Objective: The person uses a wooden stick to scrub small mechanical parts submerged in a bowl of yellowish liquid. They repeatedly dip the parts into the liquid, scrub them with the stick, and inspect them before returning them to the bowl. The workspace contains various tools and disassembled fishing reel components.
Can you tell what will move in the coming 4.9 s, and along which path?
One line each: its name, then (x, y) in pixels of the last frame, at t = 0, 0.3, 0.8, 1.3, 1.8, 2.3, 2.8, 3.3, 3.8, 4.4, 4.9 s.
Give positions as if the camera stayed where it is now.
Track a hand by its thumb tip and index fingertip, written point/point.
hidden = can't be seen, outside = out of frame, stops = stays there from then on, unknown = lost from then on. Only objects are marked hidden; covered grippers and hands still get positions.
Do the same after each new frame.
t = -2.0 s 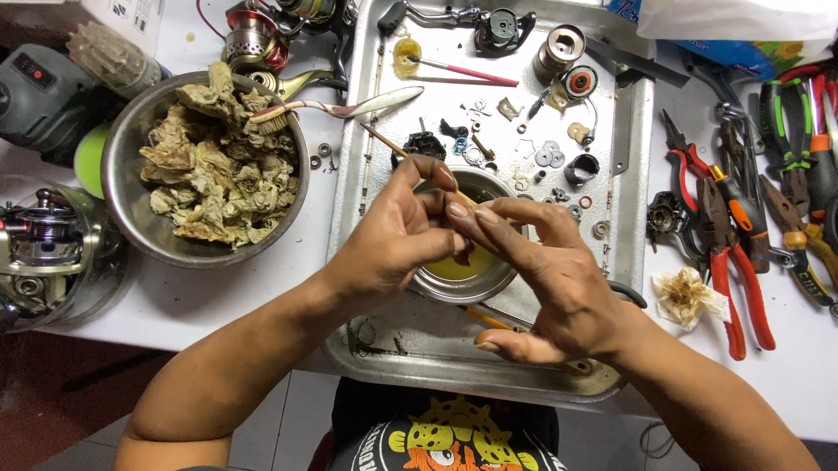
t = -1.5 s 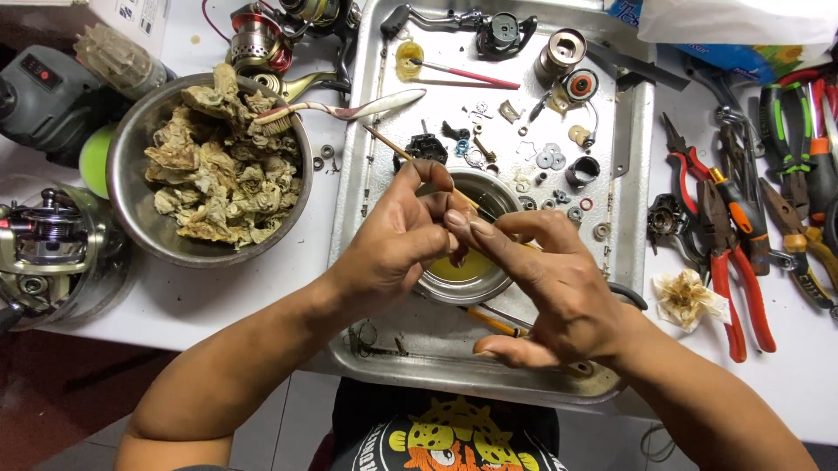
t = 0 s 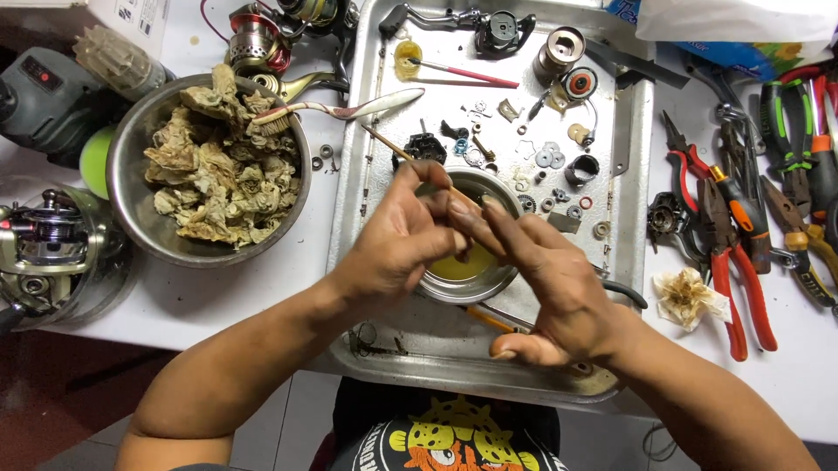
left hand: (457, 241)/(445, 182) (447, 229)/(426, 172) (456, 241)/(437, 186) (456, 243)/(437, 189) (448, 238)/(430, 181) (449, 240)/(432, 185) (453, 240)/(437, 189) (448, 233)/(429, 178) stops
right hand: (492, 350)/(502, 213) (497, 355)/(503, 210) (511, 351)/(507, 222) (504, 341)/(494, 219) (545, 337)/(517, 215) (524, 337)/(497, 224) (516, 336)/(494, 215) (556, 330)/(525, 204) (580, 329)/(518, 218) (580, 320)/(529, 204) (538, 332)/(500, 218)

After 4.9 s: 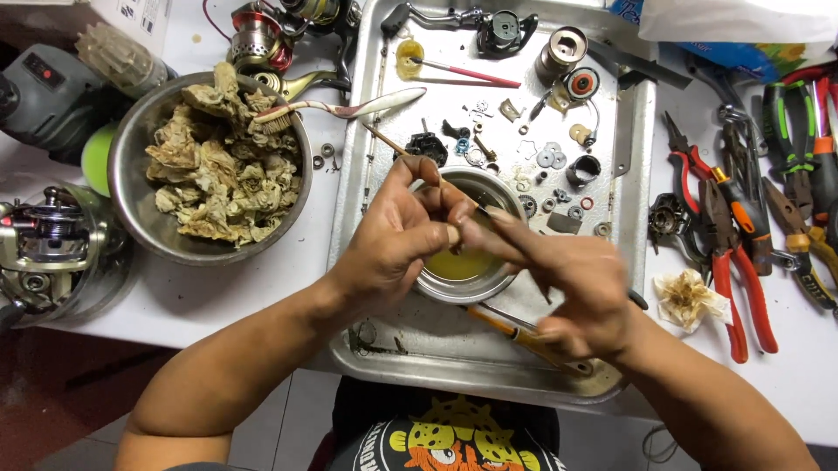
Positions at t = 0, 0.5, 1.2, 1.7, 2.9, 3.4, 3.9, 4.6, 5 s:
left hand: (451, 234)/(436, 181) (458, 234)/(440, 180) (454, 229)/(433, 174) (455, 232)/(436, 181) (448, 230)/(430, 171) (444, 221)/(423, 168) (453, 233)/(434, 178) (466, 241)/(445, 187) (448, 236)/(431, 173)
right hand: (541, 331)/(503, 217) (535, 325)/(510, 206) (578, 328)/(519, 213) (561, 324)/(520, 204) (512, 347)/(496, 213) (534, 342)/(507, 221) (521, 344)/(505, 213) (508, 338)/(490, 212) (513, 352)/(498, 215)

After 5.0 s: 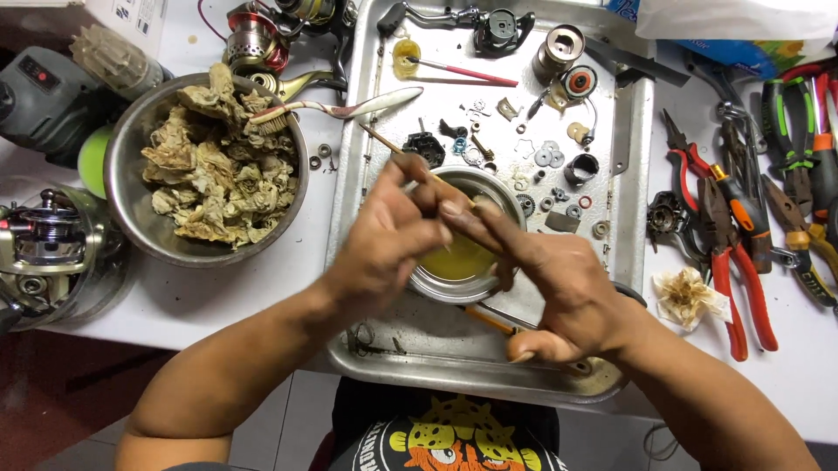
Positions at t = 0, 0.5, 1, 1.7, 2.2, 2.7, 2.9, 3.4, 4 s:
long wooden-handled paintbrush: (444, 186) (446, 184) (445, 185) (443, 183) (445, 183) (444, 185) (449, 187) (502, 157) (654, 163)
tiny metal bearing: hidden hidden hidden hidden (457, 229) (457, 229) (467, 244) hidden hidden
left hand: (444, 236)/(427, 173) (451, 237)/(431, 179) (441, 230)/(420, 169) (443, 233)/(425, 177) (451, 229)/(428, 181) (447, 234)/(429, 185) (460, 255)/(450, 206) (450, 251)/(458, 239) (425, 255)/(436, 238)
right hand: (509, 353)/(493, 215) (506, 348)/(485, 213) (505, 354)/(488, 215) (506, 345)/(481, 220) (527, 332)/(499, 206) (505, 222)/(505, 194) (486, 238)/(503, 210) (527, 207)/(531, 192) (559, 197)/(562, 193)

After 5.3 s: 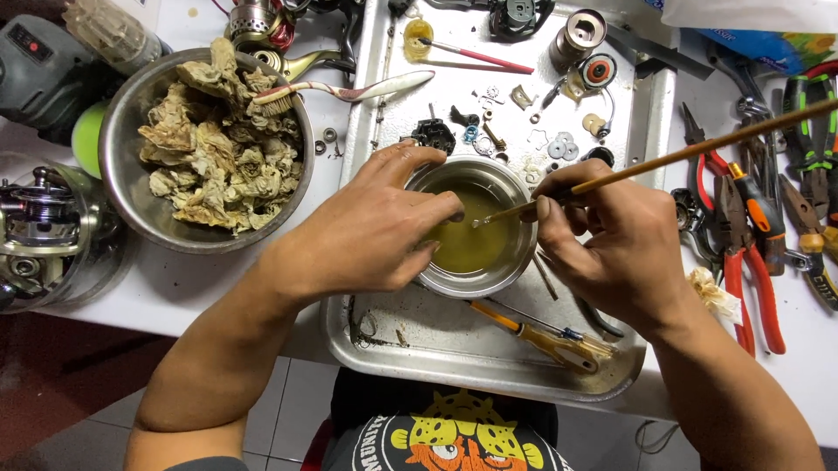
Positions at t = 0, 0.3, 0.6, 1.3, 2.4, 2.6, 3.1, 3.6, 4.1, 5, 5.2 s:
long wooden-handled paintbrush: (661, 161) (651, 154) (654, 158) (666, 155) (653, 131) (652, 144) (644, 180) (652, 207) (650, 206) (656, 171) (657, 171)
left hand: (435, 249)/(446, 228) (431, 236)/(460, 221) (448, 304)/(467, 233) (440, 319)/(491, 232) (453, 312)/(496, 179) (453, 312)/(502, 181) (447, 319)/(492, 190) (448, 314)/(478, 176) (452, 309)/(478, 169) (413, 193)/(456, 140) (416, 194)/(463, 149)
right hand: (545, 204)/(544, 197) (522, 213)/(516, 206) (561, 197)/(562, 192) (575, 191)/(571, 187) (559, 182)/(560, 175) (562, 190)/(560, 181) (534, 218)/(527, 206) (534, 209)/(529, 187) (540, 209)/(535, 193) (608, 177)/(606, 166) (608, 177)/(602, 178)

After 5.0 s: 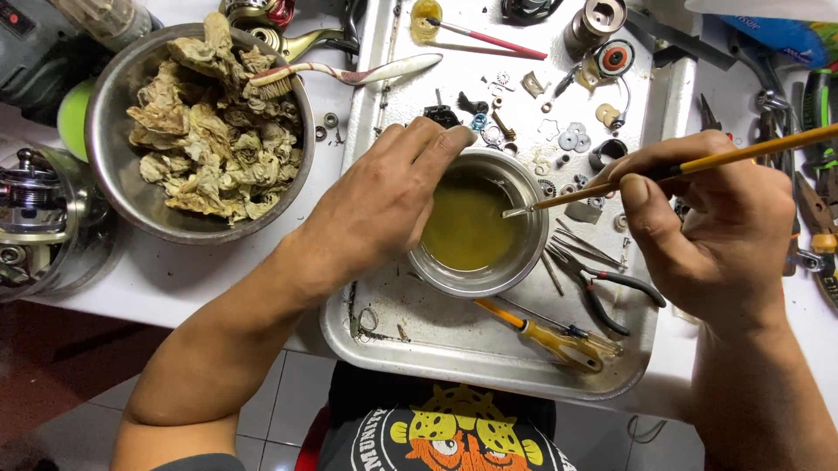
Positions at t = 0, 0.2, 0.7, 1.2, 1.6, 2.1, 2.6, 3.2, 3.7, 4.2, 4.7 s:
long wooden-handled paintbrush: (681, 169) (681, 169) (677, 169) (668, 198) (671, 196) (650, 212) (638, 251) (645, 239) (650, 228) (658, 202) (696, 171)
left hand: (419, 185)/(465, 130) (422, 186)/(473, 140) (424, 186)/(480, 147) (422, 187)/(477, 146) (417, 190)/(461, 150) (413, 192)/(441, 169) (429, 187)/(443, 167) (438, 161)/(452, 159) (448, 160)/(451, 163) (458, 191)/(444, 174) (476, 208)/(469, 198)
right hand: (629, 175)/(626, 162) (628, 174)/(621, 174) (609, 182)/(608, 179) (572, 198)/(567, 188) (573, 197)/(569, 187) (528, 209)/(521, 193) (535, 212)/(517, 204) (538, 206)/(525, 198) (540, 202)/(529, 190) (574, 198)/(566, 187) (679, 169)/(674, 158)

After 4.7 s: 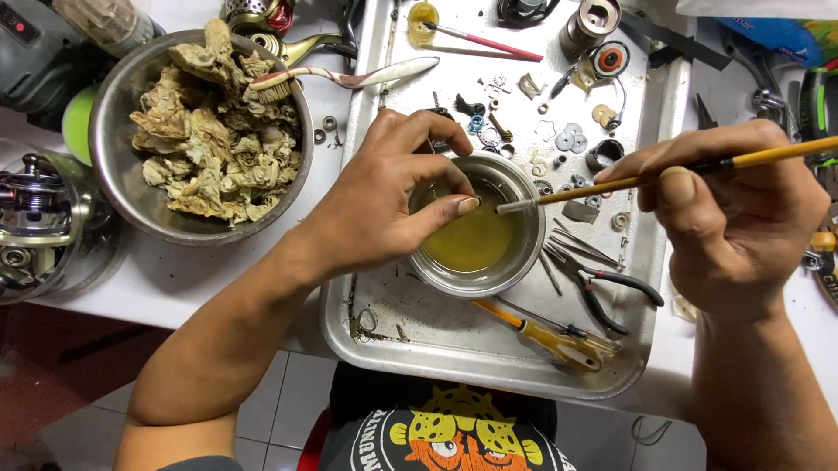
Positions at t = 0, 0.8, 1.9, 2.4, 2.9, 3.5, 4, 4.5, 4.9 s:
long wooden-handled paintbrush: (687, 170) (677, 224) (645, 194) (585, 205) (589, 234) (615, 251) (606, 249) (599, 245) (597, 240)
tiny metal bearing: (478, 201) (491, 218) (477, 204) (482, 211) (495, 216) (491, 227) (489, 228) hidden hidden
left hand: (472, 209)/(465, 199) (484, 221)/(477, 218) (472, 211)/(464, 208) (477, 216)/(476, 208) (486, 221)/(476, 192) (487, 236)/(480, 169) (483, 236)/(482, 166) (453, 221)/(466, 147) (456, 225)/(463, 152)
right hand: (671, 169)/(667, 158) (561, 237)/(547, 220) (631, 242)/(618, 213) (571, 216)/(576, 199) (564, 244)/(576, 223) (500, 235)/(511, 223) (499, 242)/(518, 227) (473, 289)/(495, 217) (464, 320)/(496, 208)

